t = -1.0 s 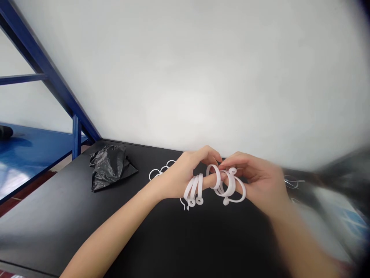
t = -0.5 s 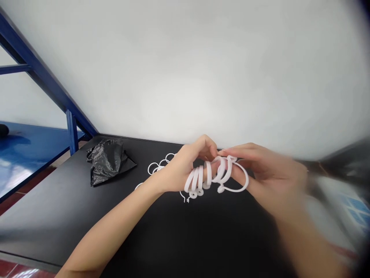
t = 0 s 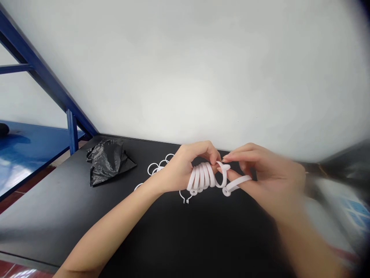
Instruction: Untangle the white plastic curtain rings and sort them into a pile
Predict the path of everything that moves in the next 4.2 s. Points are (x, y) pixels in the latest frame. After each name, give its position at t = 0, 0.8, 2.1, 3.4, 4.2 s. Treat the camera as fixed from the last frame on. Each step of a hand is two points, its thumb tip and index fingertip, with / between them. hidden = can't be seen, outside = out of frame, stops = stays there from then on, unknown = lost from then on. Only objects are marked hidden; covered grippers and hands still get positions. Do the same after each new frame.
bunch of white curtain rings: (202, 178) (199, 179) (205, 176) (208, 166) (214, 168)
left hand: (218, 174)/(213, 169) (217, 178)/(224, 174) (222, 169)/(227, 150) (228, 165)/(235, 168) (224, 180)/(216, 185)
right hand: (227, 167)/(225, 162) (229, 171)/(233, 169) (230, 170)/(217, 169) (201, 183)/(205, 149) (215, 177)/(204, 149)

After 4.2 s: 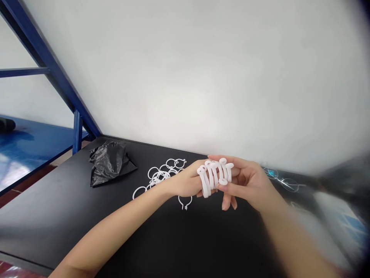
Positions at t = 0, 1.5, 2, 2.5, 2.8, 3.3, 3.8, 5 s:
bunch of white curtain rings: (214, 175) (209, 173) (209, 170) (207, 176) (207, 176) (207, 180) (206, 179) (207, 176)
left hand: (224, 187)/(216, 192) (214, 182)/(211, 179) (213, 177)/(222, 165) (206, 184)/(223, 165) (205, 179)/(218, 169) (214, 179)/(229, 168) (209, 175)/(222, 167) (205, 168)/(202, 174)
right hand: (216, 184)/(205, 157) (200, 193)/(211, 144) (204, 173)/(220, 161) (200, 173)/(200, 190) (193, 196)/(199, 189) (198, 187)/(195, 187) (207, 168)/(198, 191) (214, 168)/(219, 186)

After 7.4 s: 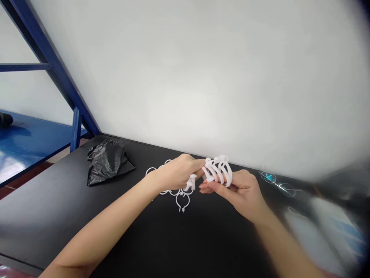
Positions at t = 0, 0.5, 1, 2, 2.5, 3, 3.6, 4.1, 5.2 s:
bunch of white curtain rings: (213, 171) (213, 168) (210, 171) (220, 164) (224, 169) (224, 168) (230, 173) (232, 170) (183, 175)
left hand: (193, 175)/(193, 175) (202, 169)/(198, 174) (205, 174)/(214, 167) (201, 163)/(204, 170) (204, 166)/(198, 174) (206, 166)/(200, 175) (209, 169)/(199, 176) (208, 169)/(199, 175) (179, 136)/(173, 143)
right hand: (209, 185)/(204, 189) (207, 182)/(206, 181) (195, 186)/(199, 182) (202, 178)/(206, 175) (210, 178)/(210, 190) (211, 173)/(205, 183) (212, 184)/(204, 188) (214, 177)/(215, 189) (178, 183)/(186, 189)

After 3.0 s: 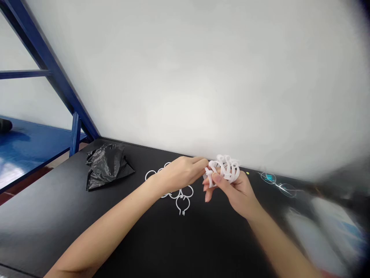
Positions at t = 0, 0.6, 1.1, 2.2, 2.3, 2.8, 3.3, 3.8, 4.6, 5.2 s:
bunch of white curtain rings: (223, 170) (229, 175) (231, 172) (183, 177) (176, 179) (170, 190) hidden hidden hidden hidden
tangled pile of white curtain rings: (175, 192) (175, 192) (175, 192) (175, 192) (175, 192) (175, 192) (171, 187) (196, 210) (213, 218) (213, 218)
white plastic curtain ring: (135, 199) (135, 199) (135, 199) (135, 199) (135, 199) (135, 199) (135, 199) (135, 199) (135, 199) (180, 240)
left hand: (205, 168)/(200, 177) (208, 171)/(198, 178) (207, 171)/(198, 177) (177, 138)/(171, 146) (179, 139)/(173, 147) (168, 135)/(162, 142) (166, 200)/(167, 166) (197, 220)/(196, 185) (188, 190)/(189, 182) (169, 223)/(170, 222)
right hand: (209, 175)/(204, 185) (211, 186)/(203, 190) (213, 179)/(215, 191) (178, 186)/(185, 191) (174, 187)/(179, 191) (184, 180)/(186, 177) (167, 183)/(171, 161) (191, 201)/(193, 179) (223, 195)/(220, 186) (233, 202)/(229, 199)

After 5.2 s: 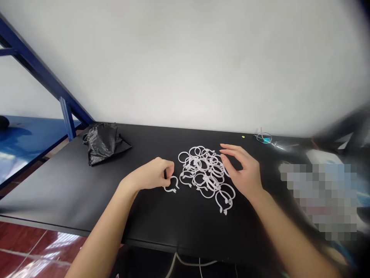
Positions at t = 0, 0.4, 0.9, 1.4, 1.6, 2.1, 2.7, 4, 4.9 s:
white plastic curtain ring: (171, 184) (201, 161) (217, 155) (205, 157) (206, 160) (160, 155) (159, 151) stops
white plastic curtain ring: (184, 157) (184, 157) (184, 157) (184, 157) (184, 157) (184, 157) (185, 159) (196, 165) (199, 165)
left hand: (167, 182)/(167, 181) (201, 164)/(203, 163) (219, 169)/(220, 161) (224, 190)/(214, 164) (226, 191)/(215, 168) (161, 157)/(161, 151) (183, 165)/(182, 165) (193, 174)/(193, 165) (193, 171)/(191, 167)
right hand: (225, 157)/(220, 154) (211, 182)/(207, 168) (226, 177)/(224, 174) (223, 179)/(219, 178) (223, 181)/(218, 181) (228, 177)/(234, 162) (228, 173)/(221, 168) (213, 174)/(208, 173) (221, 166)/(219, 160)

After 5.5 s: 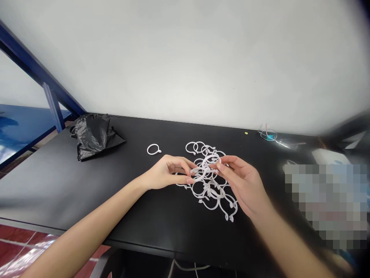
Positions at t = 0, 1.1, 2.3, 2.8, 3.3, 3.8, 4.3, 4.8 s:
white plastic curtain ring: (199, 172) (198, 167) (152, 148) stops
white plastic curtain ring: hidden hidden (183, 173) (183, 173) (186, 171) (190, 168) (196, 176) (203, 175)
left hand: (194, 183)/(190, 179) (194, 181)/(191, 170) (158, 147)/(158, 140) (179, 160)/(178, 153) (188, 177)/(192, 170) (192, 170)/(189, 166) (199, 188)/(202, 159) (201, 181)/(212, 168)
right hand: (218, 163)/(218, 162) (217, 166)/(214, 162) (219, 167)/(221, 154) (219, 170)/(216, 162) (218, 172)/(211, 167) (206, 182)/(203, 168) (204, 182)/(200, 181) (211, 184)/(207, 176)

